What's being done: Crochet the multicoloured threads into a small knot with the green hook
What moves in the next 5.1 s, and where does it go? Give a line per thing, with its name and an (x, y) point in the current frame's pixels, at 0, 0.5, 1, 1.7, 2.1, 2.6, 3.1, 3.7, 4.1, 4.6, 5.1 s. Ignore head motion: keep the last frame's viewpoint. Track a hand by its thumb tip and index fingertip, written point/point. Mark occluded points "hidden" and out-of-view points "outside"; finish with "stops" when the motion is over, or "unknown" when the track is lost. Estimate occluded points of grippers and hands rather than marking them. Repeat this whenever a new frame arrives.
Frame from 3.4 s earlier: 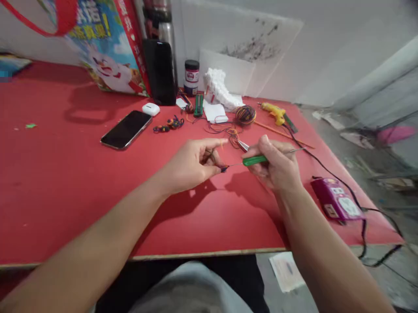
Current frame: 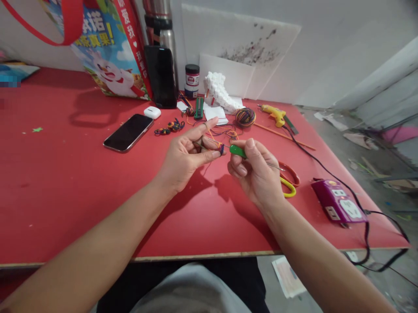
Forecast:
green-handled crochet hook: (242, 153) (242, 152) (230, 147) (233, 150) (239, 151) (247, 152) (258, 152) (266, 154) (246, 147) (239, 153) (246, 144)
small multicoloured crochet piece with thread: (221, 150) (220, 149) (212, 146) (210, 145) (208, 145) (211, 147) (213, 152) (218, 161) (220, 147) (216, 149) (221, 140)
left hand: (225, 153)/(223, 123) (226, 147)/(220, 123) (221, 142)/(210, 117) (218, 145)/(211, 120) (216, 145)/(210, 116) (218, 147)/(215, 113) (222, 156)/(224, 123) (231, 163)/(237, 133) (228, 151)/(221, 114) (227, 149)/(219, 116) (224, 148)/(218, 115)
right hand: (246, 138)/(234, 145) (245, 138)/(233, 144) (233, 129)/(221, 143) (234, 143)/(220, 142) (240, 142)/(223, 145) (247, 137)/(231, 144) (259, 133)/(243, 147) (271, 133)/(248, 149) (256, 129)/(236, 139) (248, 135)/(231, 150) (255, 127)/(236, 134)

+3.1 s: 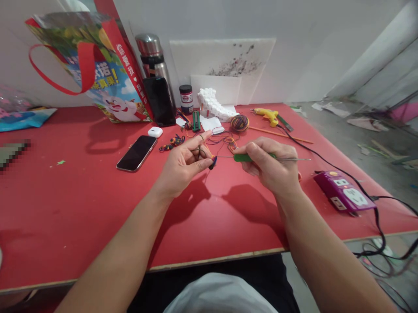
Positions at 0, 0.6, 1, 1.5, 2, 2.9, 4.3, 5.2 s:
green-handled crochet hook: (250, 157) (256, 158) (239, 155) (234, 161) (239, 152) (233, 158) (253, 158) (237, 162)
small multicoloured crochet piece with thread: (213, 162) (217, 170) (218, 157) (215, 159) (218, 150) (217, 157) (222, 172) (213, 161)
left hand: (221, 164)/(219, 135) (228, 170)/(230, 143) (225, 160)/(215, 129) (224, 158)/(214, 130) (222, 157)/(212, 129) (225, 164)/(217, 140) (224, 174)/(225, 149) (216, 162)/(212, 148)
right hand: (247, 142)/(237, 154) (255, 142)/(242, 155) (244, 139)/(230, 148) (238, 145)/(228, 158) (243, 138)/(230, 144) (242, 142)/(223, 153) (250, 132)/(245, 157) (229, 150)/(221, 164)

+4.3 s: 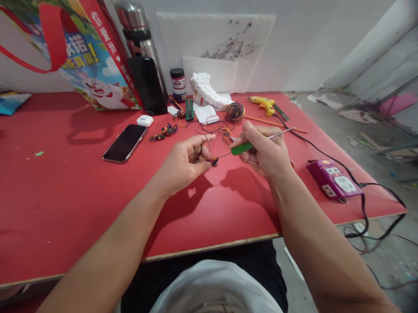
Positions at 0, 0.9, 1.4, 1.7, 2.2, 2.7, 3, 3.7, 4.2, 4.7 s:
green-handled crochet hook: (247, 146) (230, 151) (214, 174) (218, 172) (233, 158) (239, 147) (236, 151) (229, 149) (230, 142) (230, 145)
small multicoloured crochet piece with thread: (214, 162) (205, 151) (198, 150) (199, 149) (198, 150) (209, 156) (213, 154) (209, 148) (209, 144) (210, 144)
left hand: (217, 164)/(218, 137) (208, 152)/(204, 137) (201, 147)/(198, 131) (202, 150)/(201, 125) (199, 151)/(203, 124) (213, 159)/(218, 131) (220, 157)/(215, 127) (211, 143)/(209, 118) (210, 142)/(207, 117) (213, 143)/(203, 116)
right hand: (243, 117)/(238, 146) (221, 137)/(213, 153) (196, 162)/(193, 151) (201, 162)/(198, 157) (212, 151)/(211, 159) (229, 139)/(231, 147) (231, 139)/(224, 148) (224, 144)/(218, 147) (224, 132)/(219, 136) (223, 134)/(217, 136)

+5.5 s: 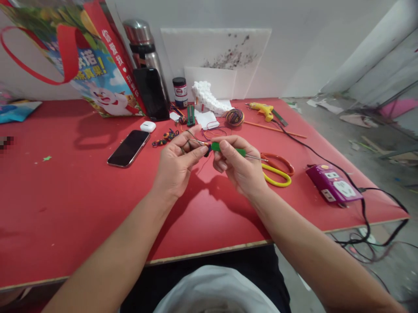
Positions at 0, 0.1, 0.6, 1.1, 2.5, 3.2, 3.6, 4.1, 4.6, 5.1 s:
green-handled crochet hook: (227, 150) (227, 150) (229, 149) (229, 149) (228, 153) (242, 147) (242, 147) (231, 147) stops
left hand: (213, 148)/(202, 130) (213, 150)/(202, 131) (214, 150)/(203, 134) (214, 152)/(203, 133) (210, 148)/(197, 118) (212, 153)/(202, 126) (213, 154)/(207, 126) (213, 151)/(202, 122) (211, 148)/(197, 118) (213, 151)/(197, 119)
right hand: (219, 142)/(214, 142) (220, 143)/(213, 142) (222, 142)/(216, 141) (224, 140)/(216, 141) (223, 144)/(216, 144) (237, 135)/(230, 143) (237, 135)/(230, 143) (231, 132)/(222, 140) (225, 133)/(218, 142) (224, 139)/(211, 144)

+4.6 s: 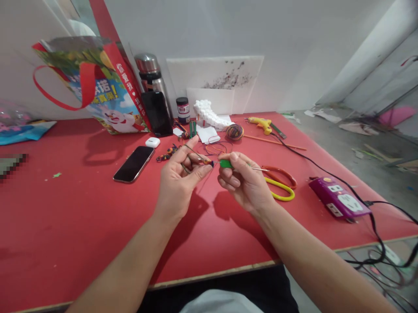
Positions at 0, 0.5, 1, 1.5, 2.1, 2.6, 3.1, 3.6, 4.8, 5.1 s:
green-handled crochet hook: (231, 165) (232, 168) (235, 165) (234, 164) (237, 169) (240, 180) (233, 165) (230, 168) (230, 168) (232, 164)
small multicoloured crochet piece with thread: (211, 163) (212, 165) (214, 163) (212, 164) (212, 167) (231, 186) (214, 164) (210, 166) (209, 165) (211, 162)
left hand: (215, 166)/(201, 137) (217, 169)/(200, 138) (218, 169)/(201, 139) (208, 161)/(199, 138) (217, 167)/(205, 138) (233, 182)/(231, 154) (218, 168)/(207, 143) (217, 167)/(201, 138) stops
right hand: (227, 153)/(221, 159) (226, 159)/(215, 163) (231, 154)/(220, 159) (231, 154)/(220, 159) (232, 152)/(223, 164) (235, 151)/(233, 182) (230, 157)/(220, 155) (225, 160)/(216, 157) (225, 159)/(215, 164) (229, 153)/(219, 160)

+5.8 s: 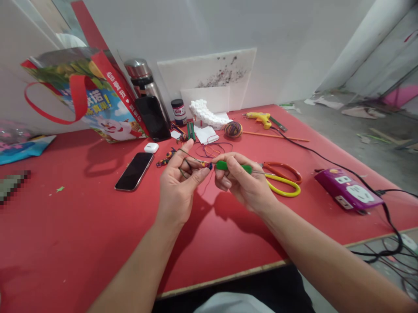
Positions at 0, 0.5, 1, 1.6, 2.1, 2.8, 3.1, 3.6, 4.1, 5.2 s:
green-handled crochet hook: (231, 167) (230, 167) (216, 175) (218, 174) (221, 175) (234, 174) (243, 177) (246, 170) (244, 168) (238, 172)
small multicoloured crochet piece with thread: (208, 165) (208, 164) (199, 163) (201, 162) (204, 168) (219, 180) (226, 192) (220, 184) (217, 180) (210, 177)
left hand: (212, 167)/(197, 144) (211, 166)/(194, 143) (201, 163)/(185, 136) (205, 166)/(188, 139) (214, 173)/(193, 143) (227, 187)/(217, 153) (230, 196)/(233, 162) (224, 188)/(222, 155) (222, 185)/(217, 156) (214, 181)/(207, 157)
right hand: (227, 157)/(215, 162) (224, 156)/(214, 160) (213, 179)/(196, 170) (219, 177)/(208, 164) (217, 174)/(208, 167) (227, 155)/(225, 171) (238, 144)/(235, 177) (244, 142)/(237, 170) (245, 139)/(238, 170) (234, 151)/(228, 172)

